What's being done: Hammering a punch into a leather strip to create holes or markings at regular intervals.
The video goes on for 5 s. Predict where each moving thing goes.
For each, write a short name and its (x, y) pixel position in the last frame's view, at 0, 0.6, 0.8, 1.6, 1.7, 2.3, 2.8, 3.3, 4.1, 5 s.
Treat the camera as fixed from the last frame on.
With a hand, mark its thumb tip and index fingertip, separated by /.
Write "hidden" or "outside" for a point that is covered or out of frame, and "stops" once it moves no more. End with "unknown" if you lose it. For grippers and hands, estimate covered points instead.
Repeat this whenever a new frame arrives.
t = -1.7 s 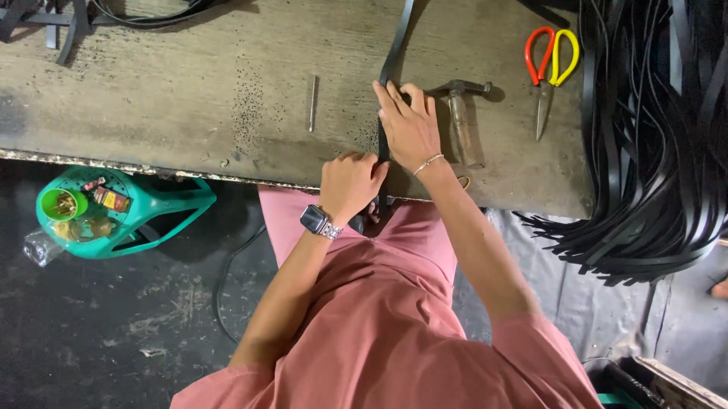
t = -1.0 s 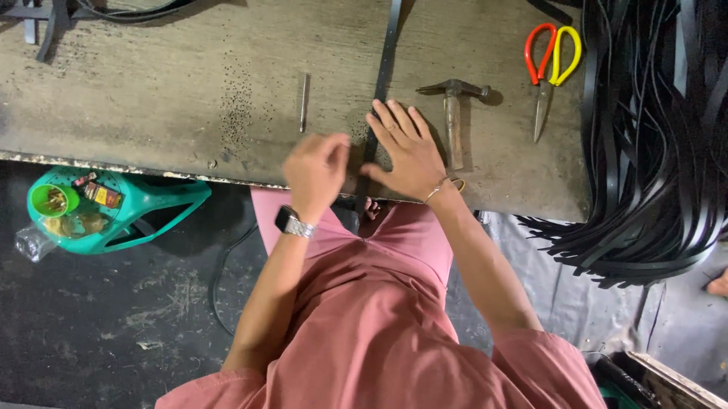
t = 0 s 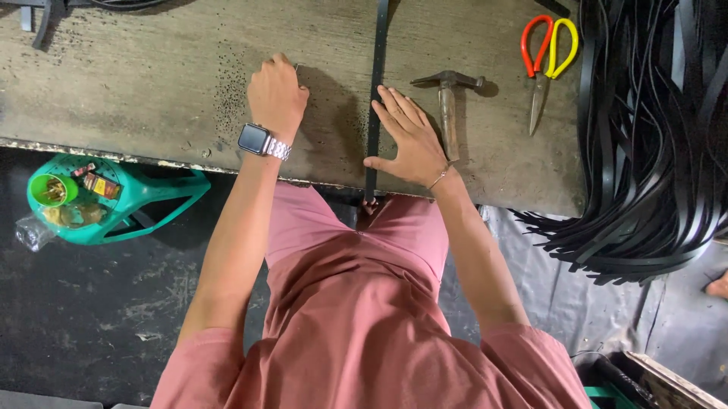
thin metal hole punch: (296, 75) (362, 106) (361, 112) (365, 114) (366, 115) (379, 128) (379, 132) (384, 128) (382, 129) (353, 109)
wooden-handled hammer: (448, 107) (448, 107) (448, 107) (448, 107) (448, 107) (448, 107) (460, 120) (428, 147) (473, 112) (471, 119)
left hand: (305, 88)/(283, 78) (354, 101)/(362, 99) (362, 108)/(367, 110) (371, 115)/(369, 107) (370, 116)/(370, 111) (373, 130)/(377, 134) (374, 130)/(379, 136) (376, 131)/(384, 131) (381, 136)/(382, 132) (355, 108)/(357, 105)
right hand: (362, 160)/(372, 100) (360, 164)/(375, 101) (359, 162)/(376, 100) (362, 158)/(376, 100) (362, 158)/(376, 100) (399, 137)/(408, 107) (452, 138)/(469, 135) (420, 170)/(439, 177) (465, 131)/(481, 116) (363, 169)/(372, 134)

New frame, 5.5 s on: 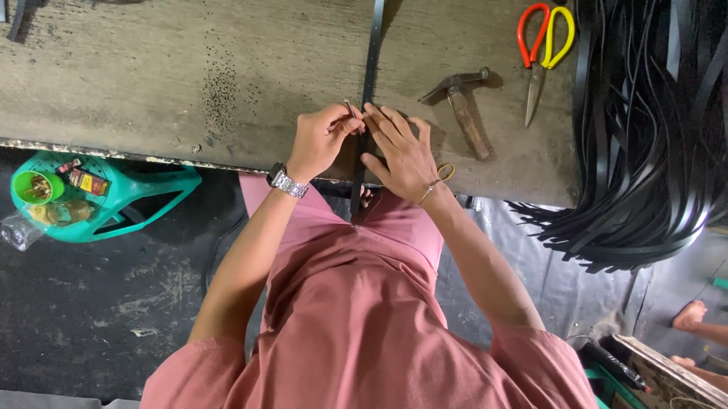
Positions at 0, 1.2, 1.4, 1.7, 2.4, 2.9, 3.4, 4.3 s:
thin metal hole punch: (354, 116) (362, 121) (364, 124) (365, 127) (363, 122) (371, 130) stops
wooden-handled hammer: (465, 110) (465, 110) (465, 110) (465, 110) (465, 110) (466, 107) (400, 144) (474, 97)
left hand: (359, 116)/(359, 117) (363, 127)/(364, 127) (360, 128)/(366, 126) (360, 130)/(366, 129) (362, 128)/(363, 131) (363, 130)/(371, 130) (364, 130)/(373, 127) (370, 133)/(370, 131)
right hand: (359, 155)/(365, 116) (359, 167)/(363, 107) (359, 167)/(364, 106) (360, 166)/(364, 105) (360, 166)/(364, 108) (464, 126)/(481, 118) (400, 167)/(425, 168) (413, 129)/(423, 101)

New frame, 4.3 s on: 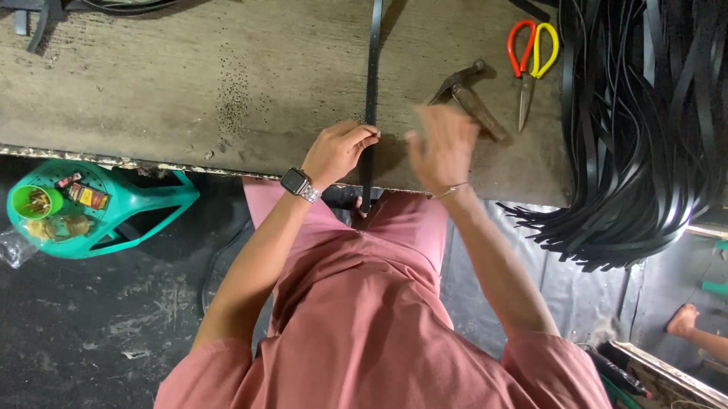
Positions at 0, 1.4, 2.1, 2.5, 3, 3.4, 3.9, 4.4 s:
thin metal hole punch: (375, 134) (364, 110) (373, 123) (375, 124) (370, 127) (379, 128) (376, 128) (350, 103)
wooden-handled hammer: (471, 102) (471, 102) (471, 99) (450, 130) (408, 142) (496, 96) (478, 98) (478, 98)
left hand: (375, 137)/(376, 135) (369, 113)/(371, 118) (375, 125)/(375, 126) (367, 127)/(375, 127) (373, 129)/(378, 127) (377, 130)/(380, 129) (375, 124)/(376, 124) (354, 98)/(354, 101)
right hand: (415, 133)/(424, 107) (363, 158)/(373, 119) (472, 121)/(488, 109) (432, 151)/(453, 150) (416, 178)/(434, 175) (489, 116)/(505, 106) (368, 143)/(371, 111) (363, 155)/(367, 116)

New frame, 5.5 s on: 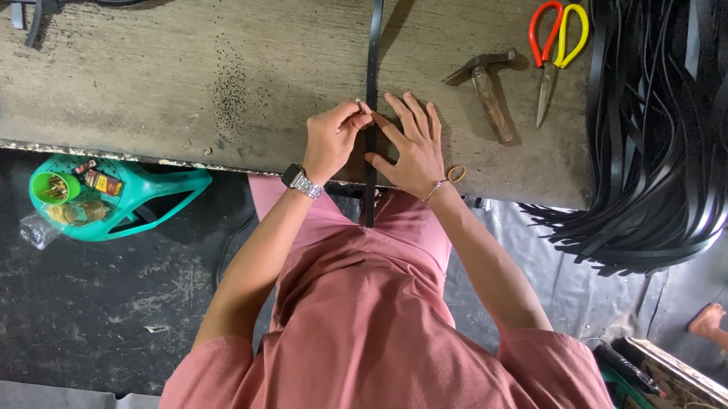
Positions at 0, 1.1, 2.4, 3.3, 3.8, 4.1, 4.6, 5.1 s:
thin metal hole punch: (363, 109) (376, 124) (373, 123) (361, 98) (361, 98) (367, 101) (375, 112) (374, 112)
wooden-handled hammer: (488, 95) (411, 139) (501, 98) (501, 98) (501, 98) (501, 98) (498, 91) (410, 129)
left hand: (370, 113)/(369, 114) (368, 126)/(377, 128) (371, 119)/(374, 127) (366, 99)/(368, 102) (368, 100)/(371, 104) (373, 107)/(370, 113) (378, 115)/(376, 118) (373, 116)/(371, 122)
right hand: (365, 154)/(373, 117) (409, 159)/(430, 163) (368, 139)/(372, 108) (367, 145)/(373, 104) (368, 144)/(373, 103) (368, 145)/(374, 103) (493, 107)/(512, 99) (400, 145)/(420, 145)

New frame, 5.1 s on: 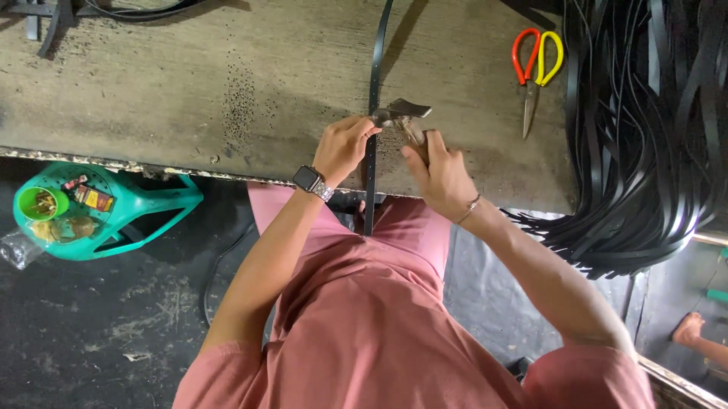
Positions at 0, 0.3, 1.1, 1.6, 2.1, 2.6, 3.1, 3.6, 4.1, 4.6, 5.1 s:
black leather strip: (373, 114) (373, 114) (374, 114) (375, 116) (378, 124) stops
thin metal hole punch: (375, 123) (381, 123) (377, 123) (341, 97) (361, 111) (365, 111) (366, 112) (371, 118) (369, 113) (379, 122) (380, 122)
wooden-handled hammer: (412, 134) (462, 134) (482, 106) (482, 106) (482, 106) (482, 106) (482, 106) (482, 106) (479, 103) (432, 133) (483, 140)
left hand: (374, 126)/(372, 132) (378, 125)/(378, 128) (379, 128)/(379, 127) (344, 94)/(349, 98) (369, 115)/(371, 118) (372, 116)/(372, 117) (374, 119)/(372, 120) (368, 128)/(375, 126) (363, 121)/(372, 130) (375, 126)/(377, 130) (374, 127)/(378, 130)
right hand: (402, 150)/(419, 151) (399, 153)/(418, 160) (379, 140)/(379, 103) (365, 153)/(371, 114) (365, 167)/(374, 119) (364, 166)/(375, 119) (364, 166)/(375, 116) (454, 119)/(484, 95) (474, 119)/(492, 105) (415, 151)/(435, 147) (514, 158)/(525, 171)

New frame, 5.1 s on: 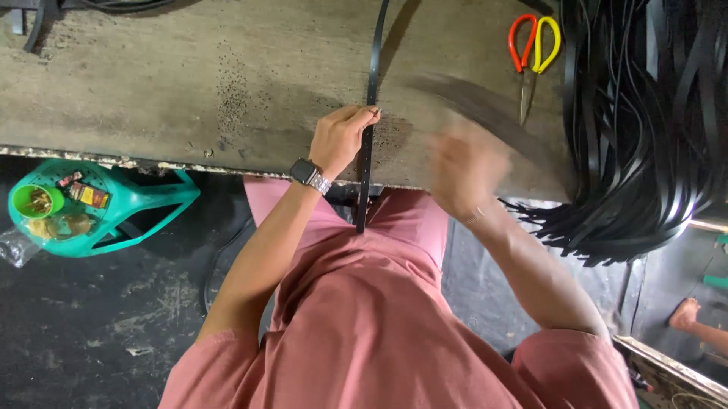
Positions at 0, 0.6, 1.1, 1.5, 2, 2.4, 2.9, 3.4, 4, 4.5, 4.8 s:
black leather strip: (369, 125) (369, 125) (371, 112) (372, 118) (371, 121) (371, 121) (370, 110) stops
thin metal hole punch: (375, 111) (377, 114) (358, 116) (354, 107) (360, 107) (363, 109) (374, 118) (374, 115) (378, 110) (377, 114) (375, 116)
wooden-handled hammer: (480, 127) (483, 93) (468, 107) (468, 107) (468, 107) (468, 107) (469, 100) (414, 123) (464, 91) (472, 94) (472, 94)
left hand: (369, 117)/(374, 120) (377, 119)/(375, 117) (358, 106)/(362, 110) (359, 105)/(362, 107) (367, 108)/(368, 111) (367, 113)/(369, 117) (370, 118)/(375, 123) (372, 121)/(374, 122) stops
right hand: (512, 145)/(523, 158) (466, 112)/(487, 90) (359, 139)/(364, 97) (358, 158)/(368, 107) (359, 158)/(368, 105) (359, 159)/(368, 106) (456, 112)/(483, 101) (405, 141)/(422, 149) (445, 114)/(462, 128) (407, 117)/(411, 93) (366, 135)/(369, 103)

